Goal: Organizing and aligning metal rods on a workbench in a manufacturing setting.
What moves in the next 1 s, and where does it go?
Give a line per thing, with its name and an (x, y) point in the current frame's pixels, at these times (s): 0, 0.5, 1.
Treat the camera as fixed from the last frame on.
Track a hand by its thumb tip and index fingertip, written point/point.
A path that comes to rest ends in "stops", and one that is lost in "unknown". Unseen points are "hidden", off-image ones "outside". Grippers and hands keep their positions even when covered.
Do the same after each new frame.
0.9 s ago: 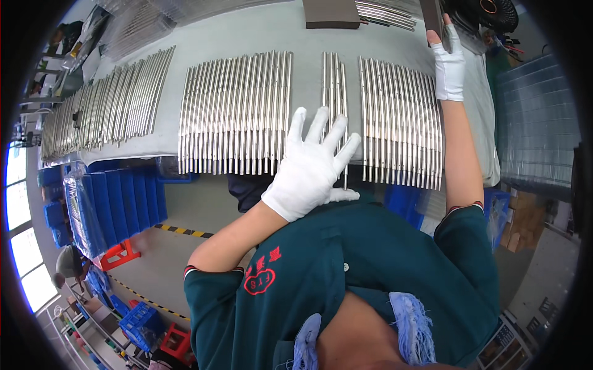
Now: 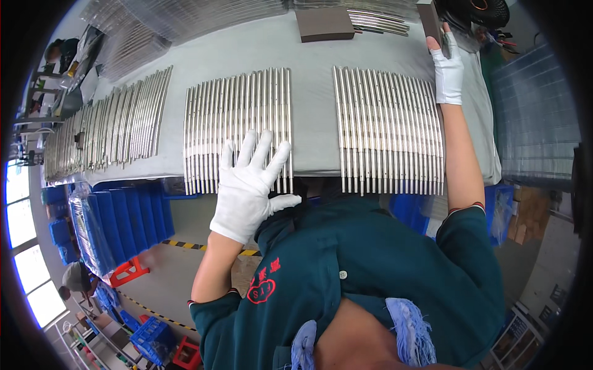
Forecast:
small bunch of steel rods: (276, 128) (302, 126) (285, 127)
left hand: (296, 199)/(289, 142) (329, 212)/(335, 158) (302, 205)/(297, 149)

